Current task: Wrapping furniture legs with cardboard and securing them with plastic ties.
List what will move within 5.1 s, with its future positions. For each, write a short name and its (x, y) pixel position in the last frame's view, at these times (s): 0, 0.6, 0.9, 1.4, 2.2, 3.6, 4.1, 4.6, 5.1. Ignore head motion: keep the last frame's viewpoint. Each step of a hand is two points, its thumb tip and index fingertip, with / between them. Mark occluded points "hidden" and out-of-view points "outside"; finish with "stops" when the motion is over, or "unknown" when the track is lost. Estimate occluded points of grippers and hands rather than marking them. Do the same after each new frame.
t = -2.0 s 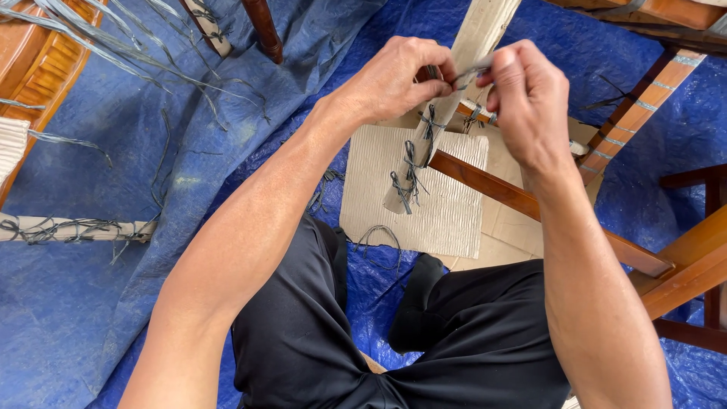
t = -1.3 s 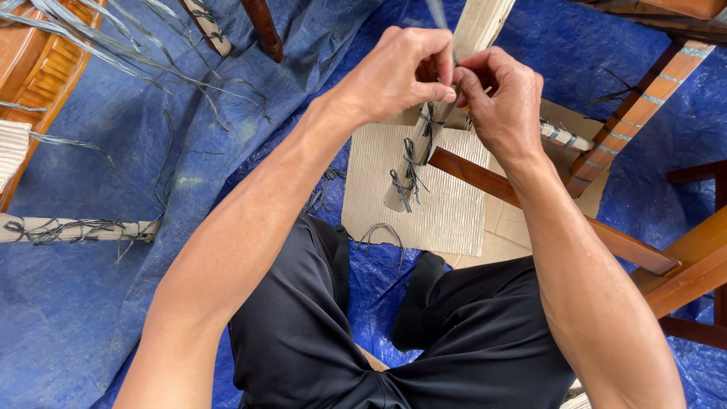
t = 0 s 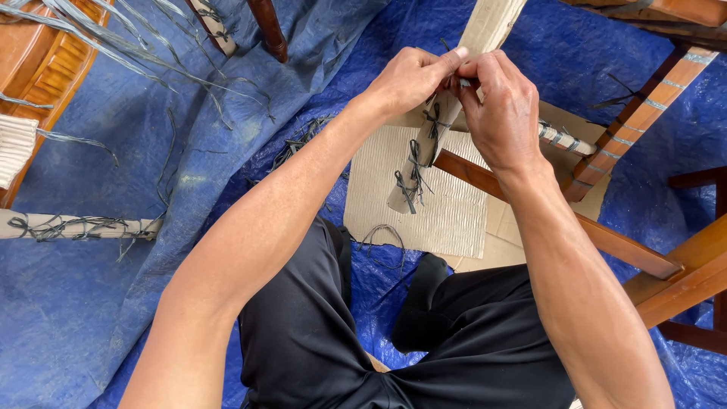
left hand: (463, 52)/(447, 98) (433, 38)/(442, 53) (427, 33)/(432, 43) (461, 57)/(460, 55) (460, 67)/(464, 68) (482, 68)/(482, 64) (451, 61)/(455, 53) (448, 71)/(452, 68) (451, 74)/(445, 74)
right hand: (458, 83)/(465, 75) (476, 97)/(481, 99) (484, 100)/(487, 108) (487, 63)/(487, 68) (467, 80)/(468, 72) (448, 79)/(449, 70) (456, 66)/(457, 64) stops

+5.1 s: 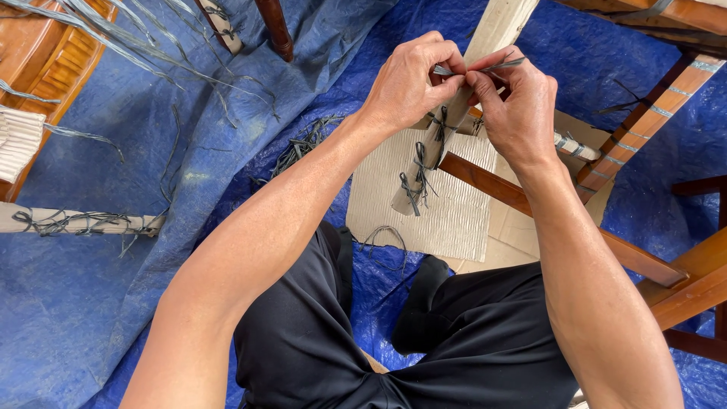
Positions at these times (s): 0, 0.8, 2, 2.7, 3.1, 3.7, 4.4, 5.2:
gray plastic tie: (468, 72) (468, 74) (469, 74) (465, 76) (467, 69) (471, 79) (490, 90) (490, 90)
gray plastic tie: (386, 228) (386, 228) (386, 228) (386, 228) (386, 228) (386, 228) (386, 228) (408, 235)
left hand: (463, 80)/(457, 80) (461, 79)/(455, 75) (468, 84)/(460, 82) (456, 85)/(453, 88) (459, 88)/(451, 89) (445, 87)/(440, 88) (380, 112)/(386, 108) (392, 234)/(393, 232)
right hand: (467, 76)/(471, 73) (472, 69)/(481, 69) (475, 85)/(470, 80) (476, 69)/(475, 75) (469, 75)/(470, 70) (499, 69)/(500, 76) (522, 63)/(537, 58) (592, 59)/(616, 90)

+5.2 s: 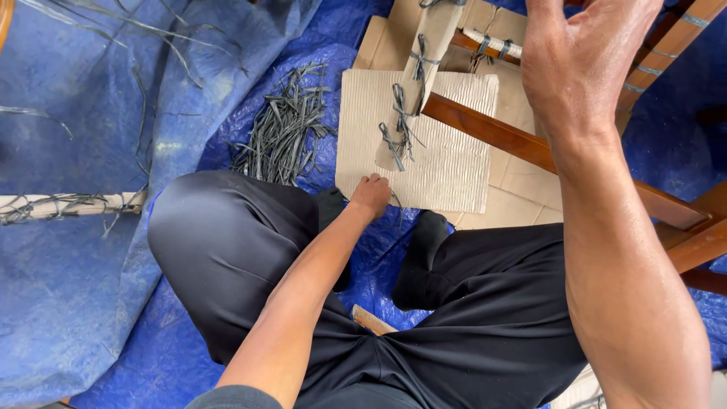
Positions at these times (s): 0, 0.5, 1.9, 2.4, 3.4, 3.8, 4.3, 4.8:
gray plastic tie: (392, 195) (333, 41) outside outside outside outside outside outside
left hand: (380, 196)/(381, 195) (325, 9)/(329, 9) outside outside outside outside outside outside
right hand: outside outside (483, 9)/outside outside/(498, 2) outside outside outside outside

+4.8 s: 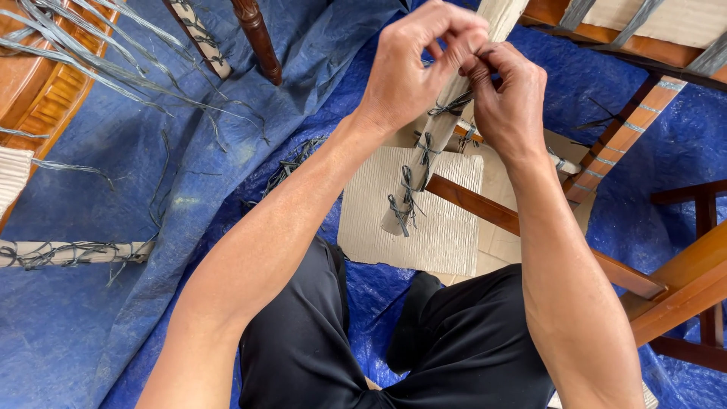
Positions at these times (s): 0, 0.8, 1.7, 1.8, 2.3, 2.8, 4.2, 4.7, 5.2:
gray plastic tie: (477, 57) (468, 63) (470, 60) (471, 60) (476, 61) (483, 68) (471, 73) (479, 76) (480, 68)
left hand: (483, 42)/(484, 40) (460, 60)/(450, 68) (442, 38)/(451, 45) (441, 30)/(448, 40) (443, 33)/(451, 42) (440, 33)/(446, 40) (477, 69)/(463, 75) (471, 83)/(479, 77) (473, 69)/(469, 68)
right hand: (461, 57)/(462, 58) (474, 63)/(481, 61) (498, 78)/(499, 85) (500, 89)/(498, 96) (483, 84)/(501, 79) (517, 85)/(520, 91) (471, 87)/(489, 92) (478, 78)/(488, 81) (493, 75)/(490, 61)

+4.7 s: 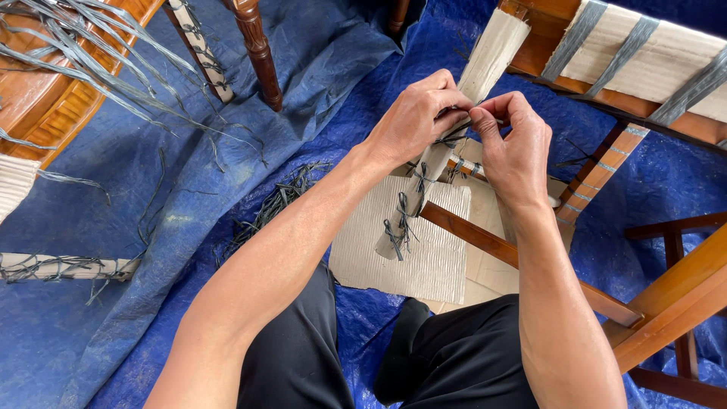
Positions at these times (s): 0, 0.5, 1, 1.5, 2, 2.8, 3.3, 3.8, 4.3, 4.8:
gray plastic tie: (471, 111) (473, 104) (465, 103) (456, 97) (440, 87) (441, 93) (437, 100) (445, 93) (442, 86) (437, 89)
left hand: (464, 117)/(471, 112) (466, 105)/(463, 104) (456, 107)/(456, 86) (443, 96)/(441, 98) (439, 104)/(433, 110) (442, 103)/(450, 86) (435, 86)/(446, 81) (445, 97)/(445, 92) (442, 85)/(454, 75) (442, 93)/(441, 87)
right hand: (470, 113)/(478, 116) (483, 111)/(480, 99) (467, 105)/(468, 106) (466, 98)/(464, 96) (451, 90)/(453, 91) (451, 94)/(447, 92) (452, 99)/(448, 96) (456, 97)/(455, 85) (452, 89)/(460, 91) (451, 88)/(456, 92)

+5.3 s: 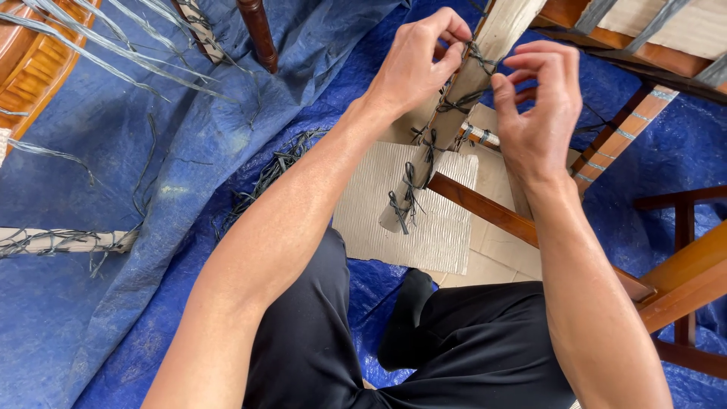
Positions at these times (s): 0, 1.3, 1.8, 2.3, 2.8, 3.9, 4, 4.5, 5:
gray plastic tie: (479, 57) hidden hidden (508, 48) stops
long gray plastic tie: hidden hidden (281, 195) (322, 124) (568, 234) (523, 40) (538, 24) (538, 17) outside
left hand: (459, 52)/(464, 43) (283, 201)/(282, 203) (278, 198)/(280, 200) (323, 146)/(320, 144) (577, 231)/(572, 203) outside/(498, 32) outside/(515, 10) outside outside
right hand: (497, 79)/(509, 66) (564, 240)/(577, 232) (576, 232)/(583, 230) (577, 268)/(582, 262) (574, 263)/(544, 230) (531, 47)/(523, 55) (531, 34)/(523, 26) (540, 26)/(536, 32) (570, 0)/(557, 11)

